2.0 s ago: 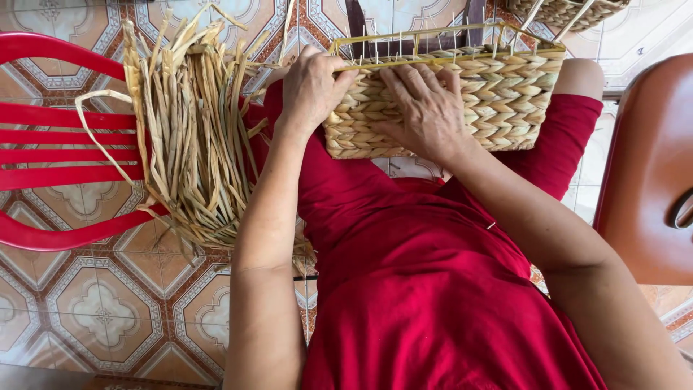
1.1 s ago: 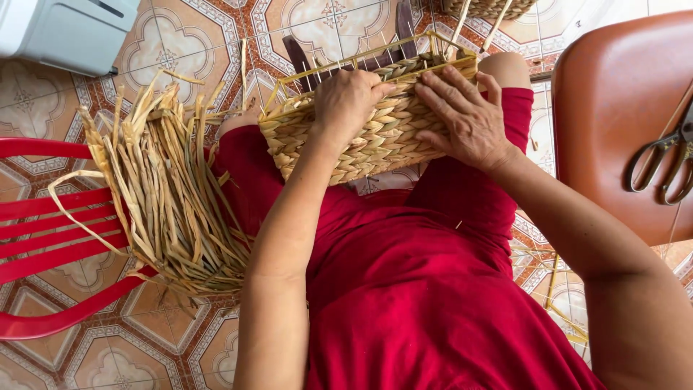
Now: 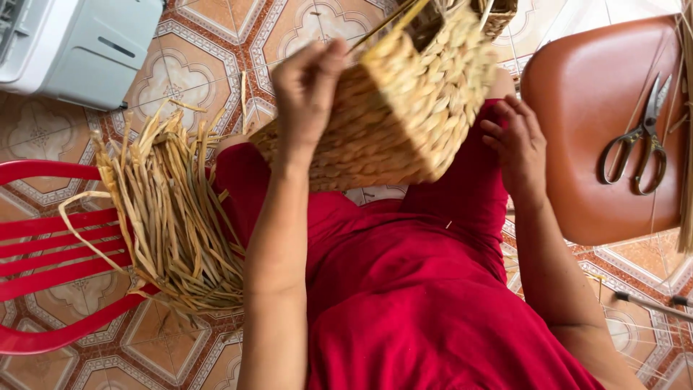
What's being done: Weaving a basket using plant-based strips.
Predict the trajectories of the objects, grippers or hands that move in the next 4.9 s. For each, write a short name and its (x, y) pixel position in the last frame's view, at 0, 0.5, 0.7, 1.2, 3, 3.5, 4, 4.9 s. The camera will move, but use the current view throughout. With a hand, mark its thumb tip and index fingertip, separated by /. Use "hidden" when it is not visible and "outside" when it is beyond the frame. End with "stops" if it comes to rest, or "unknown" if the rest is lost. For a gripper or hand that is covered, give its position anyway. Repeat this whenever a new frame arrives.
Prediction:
woven basket with yellow wire frame: (384, 108) (376, 148) (367, 152) (353, 150) (370, 146) (370, 146) (357, 135) (359, 134)
dried plant strip: hidden hidden hidden hidden (315, 78) (566, 94) (523, 137) (396, 138)
left hand: (341, 54)/(338, 85) (278, 95)/(296, 109) (259, 139)/(296, 113) (275, 170)/(281, 139) (67, 73)/(103, 117) (389, 142)/(390, 135) (416, 150)/(413, 130) (368, 141)/(375, 128)
right hand: (516, 117)/(507, 99) (461, 156)/(448, 121) (448, 166)/(443, 128) (441, 183)/(439, 150) (470, 128)/(488, 46) (592, 99)/(597, 87) (574, 157)/(575, 147) (410, 147)/(403, 134)

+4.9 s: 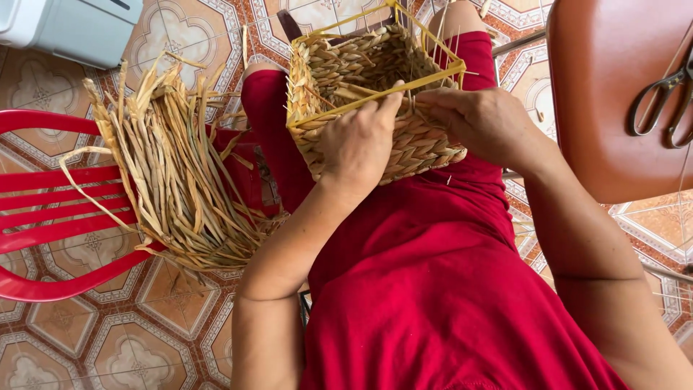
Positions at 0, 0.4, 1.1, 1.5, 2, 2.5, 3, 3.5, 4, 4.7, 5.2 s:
dried plant strip: (417, 100) (430, 111) (448, 109) (468, 139) (453, 138) (449, 129) (464, 103) (479, 92) (453, 65) (438, 72) (504, 109)
left hand: (386, 104)/(394, 89) (387, 130)/(372, 135) (454, 179)/(444, 168) (418, 116)/(430, 99) (413, 121)/(418, 111) (439, 102)/(445, 90) (441, 93)/(446, 78) (460, 111)/(456, 98) (456, 123)/(449, 113) (444, 97)/(442, 90) (431, 116)/(430, 108)
right hand: (433, 109)/(425, 96) (445, 110)/(462, 104) (438, 164)/(438, 122) (449, 133)/(450, 119) (430, 120)/(432, 108) (468, 115)/(470, 96) (477, 111)/(485, 107) (511, 79)/(517, 75) (469, 103)/(467, 93) (501, 84)/(497, 77) (560, 79)/(551, 86)

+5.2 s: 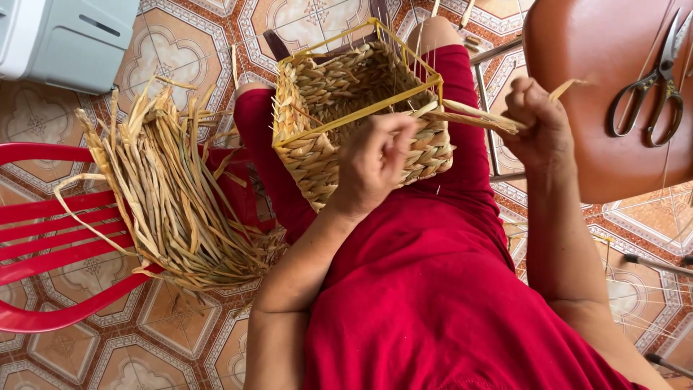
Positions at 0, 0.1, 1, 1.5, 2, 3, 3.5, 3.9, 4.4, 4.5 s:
woven basket with yellow wire frame: (361, 115) (358, 115) (352, 120) (351, 121) (344, 106) (332, 105) (340, 105) (328, 110) (336, 106) (338, 106)
dried plant strip: (482, 115) (485, 113) (456, 83) (297, 146) (308, 181) (302, 185) (308, 176) (283, 174) stops
left hand: (409, 125)/(407, 118) (422, 122)/(424, 112) (443, 91)/(432, 86) (231, 109)/(206, 111) (258, 133)/(250, 119) (267, 118)/(262, 116) (273, 102)/(279, 101) (163, 184)/(164, 180) (162, 199)/(156, 202) (155, 203)/(152, 205)
right hand: (531, 85)/(523, 92) (549, 80)/(535, 91) (439, 84)/(432, 83) (499, 41)/(467, 33) (428, 101)/(444, 65) (261, 138)/(254, 133) (302, 114)/(301, 108) (351, 125)/(345, 122) (367, 131)/(361, 127) (369, 131)/(364, 128)

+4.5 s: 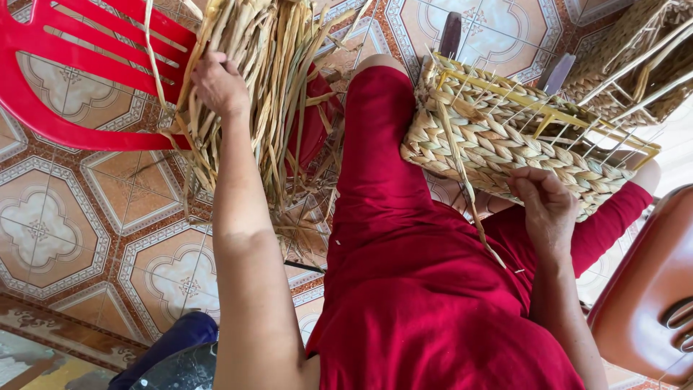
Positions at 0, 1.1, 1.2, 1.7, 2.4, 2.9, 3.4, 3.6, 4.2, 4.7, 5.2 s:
woven basket with yellow wire frame: (525, 141) (532, 133) (532, 133) (559, 137) (553, 141) (545, 140) stops
dried plant strip: (463, 179) (463, 179) (463, 179) (463, 179) (466, 179) (460, 180) (462, 149) (518, 120) (523, 109) (517, 129) (546, 131)
dried plant strip: hidden outside outside (579, 183) (574, 185) (564, 176) (564, 166) (533, 161) (538, 190) (507, 197) (511, 183)
left hand: (232, 63)/(228, 63) (273, 1)/outside outside (539, 181)/(541, 170) (458, 101)/(455, 98) (443, 108)/(452, 100) (464, 93)/(466, 84) (473, 106)/(478, 106) (470, 95)/(471, 94) (481, 109)/(491, 105) (462, 81)/(466, 76)
right hand: (522, 179)/(519, 173) (519, 176)/(514, 167) (526, 174)/(521, 165) (612, 191)/(603, 180) (491, 117)/(499, 107) (459, 104)/(471, 99) (477, 168)/(481, 162) (536, 124)/(540, 121) (478, 117)/(487, 113) (527, 140)/(547, 140) (550, 154)/(567, 153)

